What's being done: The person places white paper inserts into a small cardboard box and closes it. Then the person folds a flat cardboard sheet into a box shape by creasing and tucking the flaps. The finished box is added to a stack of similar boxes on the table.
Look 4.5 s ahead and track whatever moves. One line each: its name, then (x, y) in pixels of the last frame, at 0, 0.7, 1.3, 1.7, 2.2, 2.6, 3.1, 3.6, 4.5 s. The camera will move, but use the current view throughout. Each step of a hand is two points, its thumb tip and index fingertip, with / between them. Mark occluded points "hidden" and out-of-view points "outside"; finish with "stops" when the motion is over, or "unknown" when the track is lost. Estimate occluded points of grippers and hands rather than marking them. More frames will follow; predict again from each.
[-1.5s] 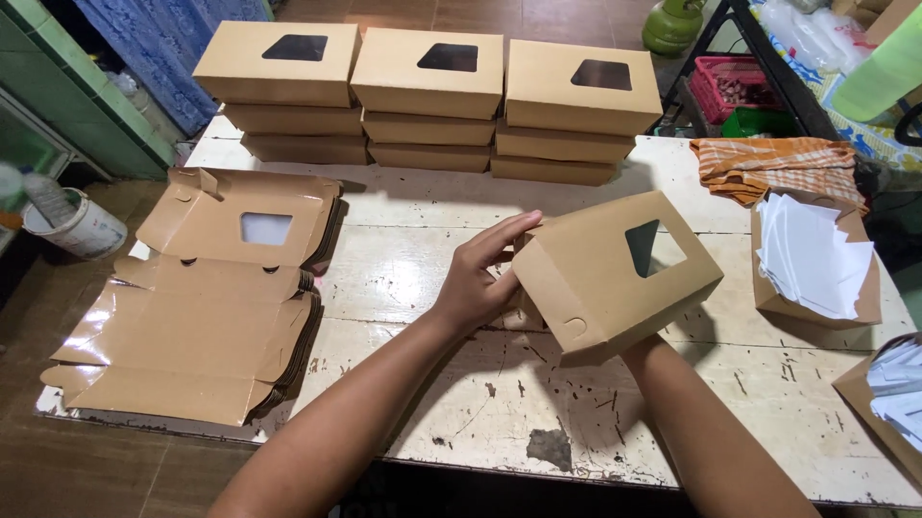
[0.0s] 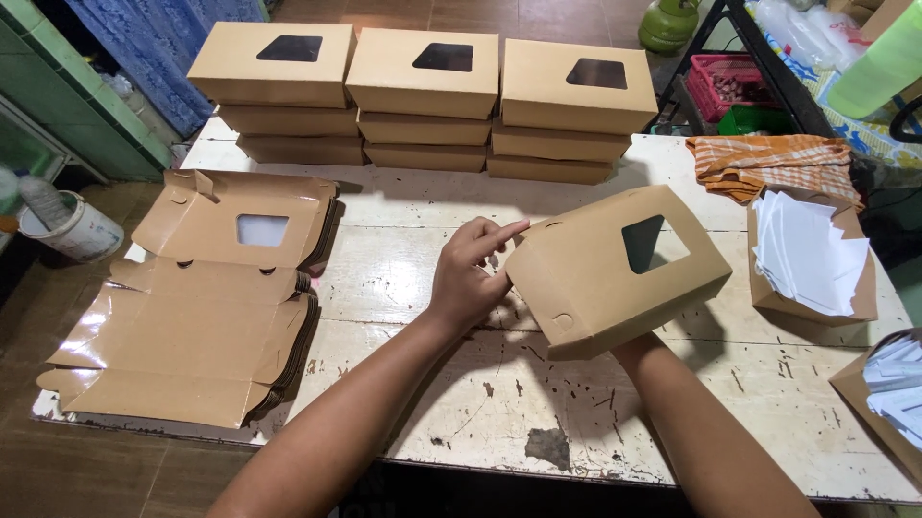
brown cardboard box with window lid: (617, 270) (620, 268) (600, 216) (594, 199) (580, 194) (553, 212) (545, 220) (528, 219) (478, 201)
left hand: (517, 255)/(520, 220) (521, 255)/(524, 239) (516, 248)/(512, 271) (515, 243)/(497, 281) (499, 225)/(515, 252) (445, 219)/(471, 217) (440, 213)/(463, 210) (431, 194)/(429, 182) (542, 280)/(533, 259)
right hand: (570, 311)/(575, 307) (535, 274)/(545, 271) (533, 268)/(532, 260) (530, 273)/(533, 261) (529, 270)/(529, 255) (632, 272)/(602, 270) (671, 200)/(670, 210) (601, 220)/(612, 234) (547, 259)/(534, 249)

